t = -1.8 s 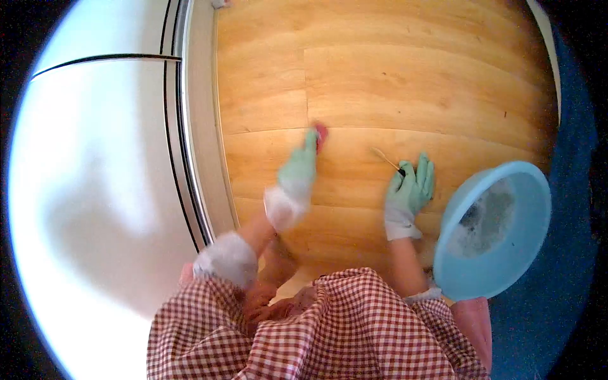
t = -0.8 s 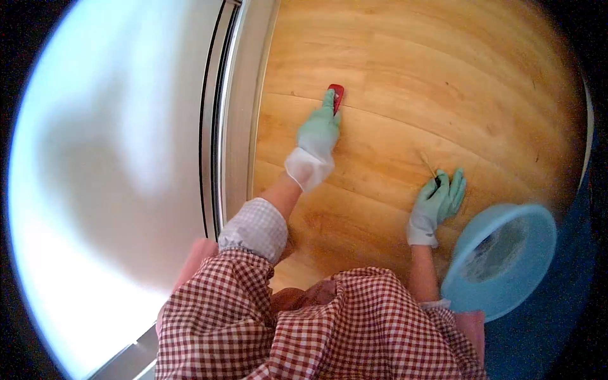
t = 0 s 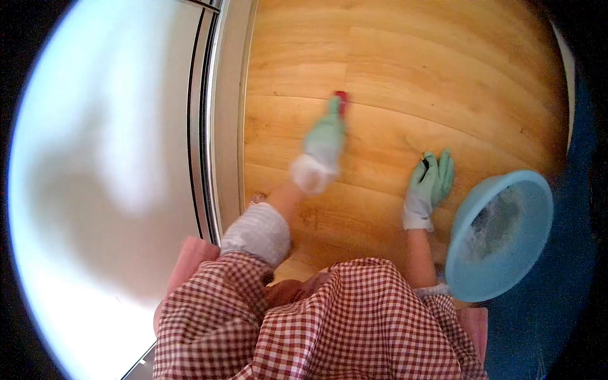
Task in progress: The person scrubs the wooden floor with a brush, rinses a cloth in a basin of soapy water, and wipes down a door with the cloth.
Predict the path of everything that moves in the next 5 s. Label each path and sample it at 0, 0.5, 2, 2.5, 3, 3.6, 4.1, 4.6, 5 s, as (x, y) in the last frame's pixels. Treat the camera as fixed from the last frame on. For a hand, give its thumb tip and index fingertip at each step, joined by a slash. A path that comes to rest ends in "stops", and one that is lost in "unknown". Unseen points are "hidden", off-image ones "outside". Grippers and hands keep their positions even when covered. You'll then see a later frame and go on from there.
red scrubbing brush: (341, 104) (369, 113) (386, 120) (410, 126) (307, 108) (310, 105) (431, 126) (469, 135) (317, 110)
black-handled toothbrush: (425, 164) (418, 198) (417, 199) (417, 200) (430, 192) stops
left hand: (339, 120)/(336, 109) (356, 132)/(355, 112) (375, 142)/(374, 133) (394, 137)/(397, 125) (297, 120)/(305, 101) (308, 118)/(318, 101) (418, 133)/(430, 119) (457, 139)/(466, 134) (308, 119)/(322, 102)
right hand: (423, 164)/(430, 154) (417, 201)/(423, 194) (418, 202)/(423, 194) (416, 204)/(421, 197) (437, 199)/(453, 191) (428, 221)/(442, 212) stops

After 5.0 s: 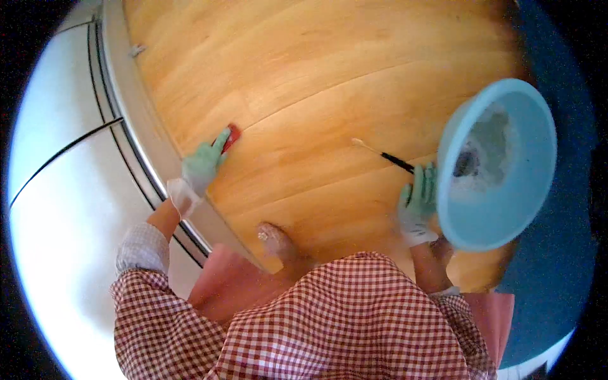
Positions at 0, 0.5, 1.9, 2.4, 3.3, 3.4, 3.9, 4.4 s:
red scrubbing brush: (231, 138) (347, 96) (204, 51) (422, 53) (404, 152) (400, 160) (357, 55) (506, 52)
light blue plastic basin: (496, 164) (496, 164) (496, 164) (496, 164) (494, 84) (482, 48) outside outside
left hand: (228, 152)/(231, 128) (327, 109)/(338, 88) (221, 63)/(212, 50) (407, 72)/(407, 52) (384, 168)/(395, 143) (381, 177)/(392, 150) (361, 71)/(348, 45) (505, 60)/(494, 45)
right hand: (410, 187)/(420, 168) (409, 185)/(420, 166) (414, 189)/(422, 169) (407, 200)/(414, 180) (517, 161)/(514, 147) (518, 122)/(511, 107) outside (513, 171)/(521, 153)

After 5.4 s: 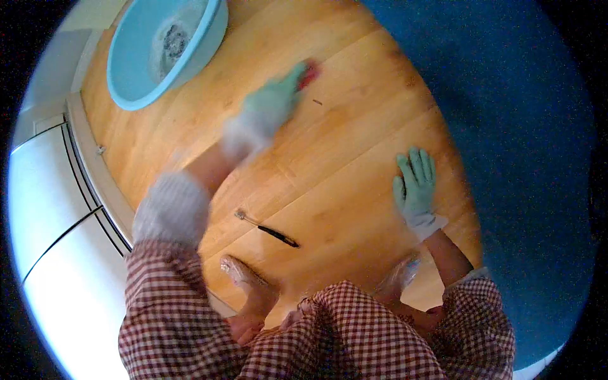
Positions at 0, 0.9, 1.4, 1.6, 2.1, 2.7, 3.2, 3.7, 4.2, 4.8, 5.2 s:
red scrubbing brush: (307, 75) (353, 85) (373, 90) (413, 95) (265, 153) (251, 164) (242, 225) (321, 228) (273, 234) (264, 240) (246, 244)
black-handled toothbrush: (267, 229) (267, 229) (267, 229) (267, 229) (267, 229) (267, 229) (224, 234) (151, 207) stops
left hand: (298, 94)/(300, 71) (237, 162)/(232, 132) (363, 113)/(361, 91) (396, 119)/(399, 96) (263, 172)/(256, 148) (261, 183)/(242, 165) (249, 240)/(233, 223) (320, 243)/(311, 226) (270, 253)/(256, 235) (260, 253)/(249, 239) (257, 260)/(241, 244)
right hand: (396, 179)/(400, 158) (395, 168)/(397, 149) (395, 160)/(397, 141) (392, 158)/(394, 140) (359, 197)/(350, 180) (336, 228)/(329, 211) (344, 226)/(337, 208) (373, 209)/(372, 190) (383, 229)/(385, 212) (385, 224)/(388, 208) (380, 221)/(382, 205)

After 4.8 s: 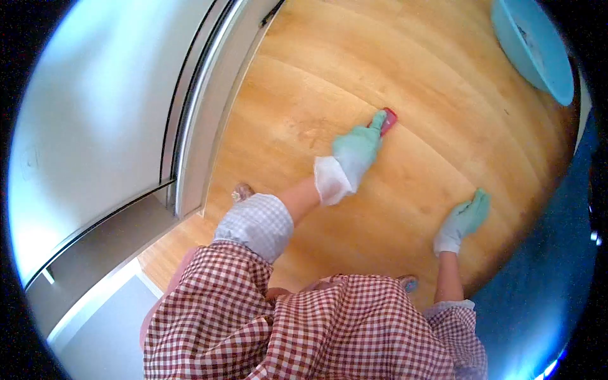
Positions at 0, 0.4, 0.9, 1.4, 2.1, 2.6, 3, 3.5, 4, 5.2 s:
red scrubbing brush: (386, 122) (375, 106) (355, 98) (337, 83) (439, 146) (381, 31) (407, 38) (481, 106) (376, 73) (377, 69)
left hand: (369, 127)/(366, 109) (364, 129)/(368, 102) (349, 122)/(352, 100) (330, 101)/(328, 83) (413, 154)/(417, 147) (384, 40)/(375, 34) (431, 49)/(420, 59) (471, 107)/(470, 99) (358, 91)/(358, 80) (371, 75)/(373, 66)
right hand: (470, 199)/(480, 189) (466, 195)/(476, 184) (462, 194)/(474, 183) (464, 193)/(475, 183) (468, 197)/(479, 187) (467, 197)/(479, 186) (463, 191)/(474, 180) (458, 175)/(471, 163) (473, 163)/(483, 153) (466, 217)/(480, 208)

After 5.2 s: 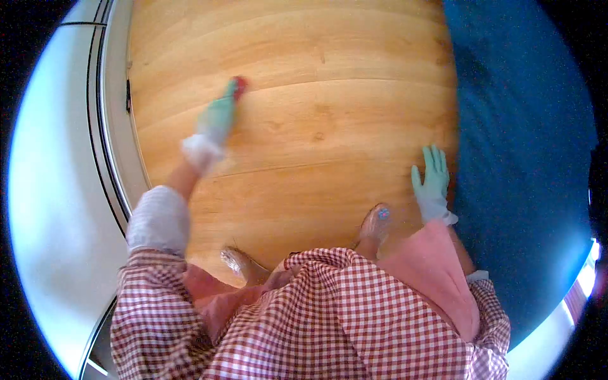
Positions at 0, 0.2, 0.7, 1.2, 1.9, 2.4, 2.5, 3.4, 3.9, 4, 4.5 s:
red scrubbing brush: (238, 89) (258, 88) (198, 107) (309, 133) (232, 156) (260, 152) (219, 163) (273, 156) (192, 169) (275, 161) (242, 153)
left hand: (234, 100)/(235, 88) (248, 102)/(253, 82) (203, 113)/(210, 100) (298, 146)/(307, 134) (216, 167)/(231, 150) (244, 160)/(258, 145) (205, 173)/(215, 157) (259, 169)/(264, 153) (199, 180)/(196, 165) (269, 173)/(272, 157) (236, 163)/(243, 146)
right hand: (416, 168)/(427, 148) (400, 159)/(407, 136) (388, 168)/(386, 141) (366, 163)/(372, 141) (358, 211)/(370, 200) (358, 214)/(371, 202) unknown

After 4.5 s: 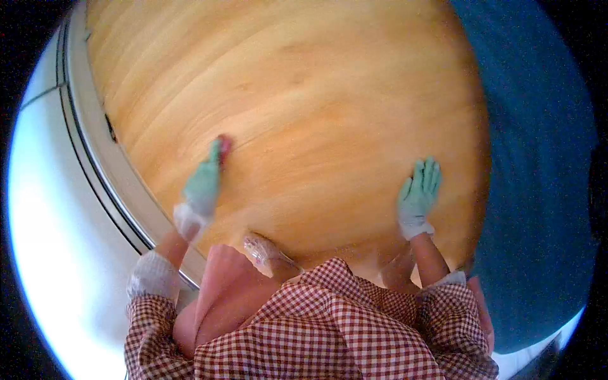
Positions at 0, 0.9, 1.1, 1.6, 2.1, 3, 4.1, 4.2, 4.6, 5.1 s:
red scrubbing brush: (223, 148) outside (428, 44) (435, 111) (431, 174) (435, 212) hidden hidden (487, 85) (411, 101)
left hand: (221, 163)/(221, 140) outside (412, 57)/(419, 46) (329, 132)/(340, 110) (406, 199)/(407, 188) (289, 115)/(287, 99) (288, 120)/(286, 97) (291, 116)/(289, 93) (293, 118)/(290, 96) (293, 127)/(291, 106)
right hand: (407, 179)/(418, 161) (392, 165)/(402, 148) (396, 162)/(406, 145) (386, 160)/(399, 146) (419, 197)/(424, 185) (418, 225)/(429, 215) (481, 140)/(480, 133) (482, 120)/(480, 113) (475, 102)/(480, 100) (433, 117)/(434, 101)

